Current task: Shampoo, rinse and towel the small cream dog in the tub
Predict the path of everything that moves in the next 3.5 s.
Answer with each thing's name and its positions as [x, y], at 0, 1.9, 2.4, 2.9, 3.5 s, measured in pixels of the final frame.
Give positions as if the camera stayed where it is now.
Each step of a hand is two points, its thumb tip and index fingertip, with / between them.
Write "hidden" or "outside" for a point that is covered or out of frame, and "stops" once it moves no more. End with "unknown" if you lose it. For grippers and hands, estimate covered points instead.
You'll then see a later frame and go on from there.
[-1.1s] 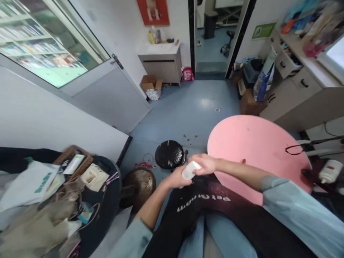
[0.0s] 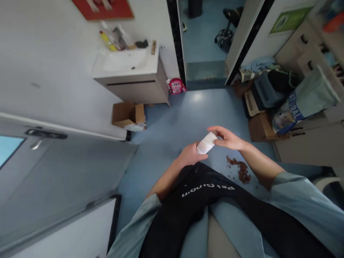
white shampoo bottle: [205, 145] outside outside outside outside
white bottle cap: [213, 138] hidden outside outside outside
left hand: [207, 157]/[203, 148] outside outside outside outside

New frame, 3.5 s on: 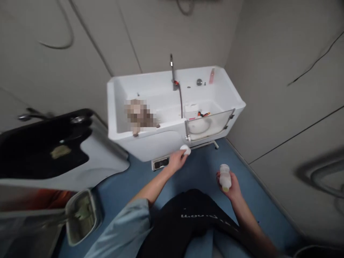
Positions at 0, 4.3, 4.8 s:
white shampoo bottle: [225, 178] hidden [180, 131]
dark water hose: [181, 102] [181, 102] [188, 130]
small cream dog: [141, 117] [151, 129] [150, 129]
left hand: [185, 155]/[187, 153] [137, 123]/[137, 127] [145, 123]/[142, 124]
right hand: [226, 171]/[223, 170] [153, 132]/[151, 135] [189, 128]/[189, 127]

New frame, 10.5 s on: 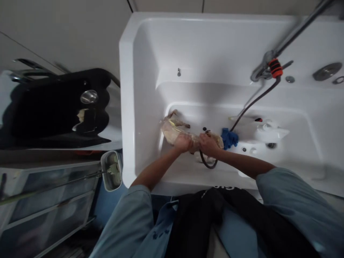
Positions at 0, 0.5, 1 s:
dark water hose: [214, 165] [206, 166] [202, 168]
left hand: [190, 142]/[191, 139] [200, 144]/[201, 147] [193, 141]/[191, 145]

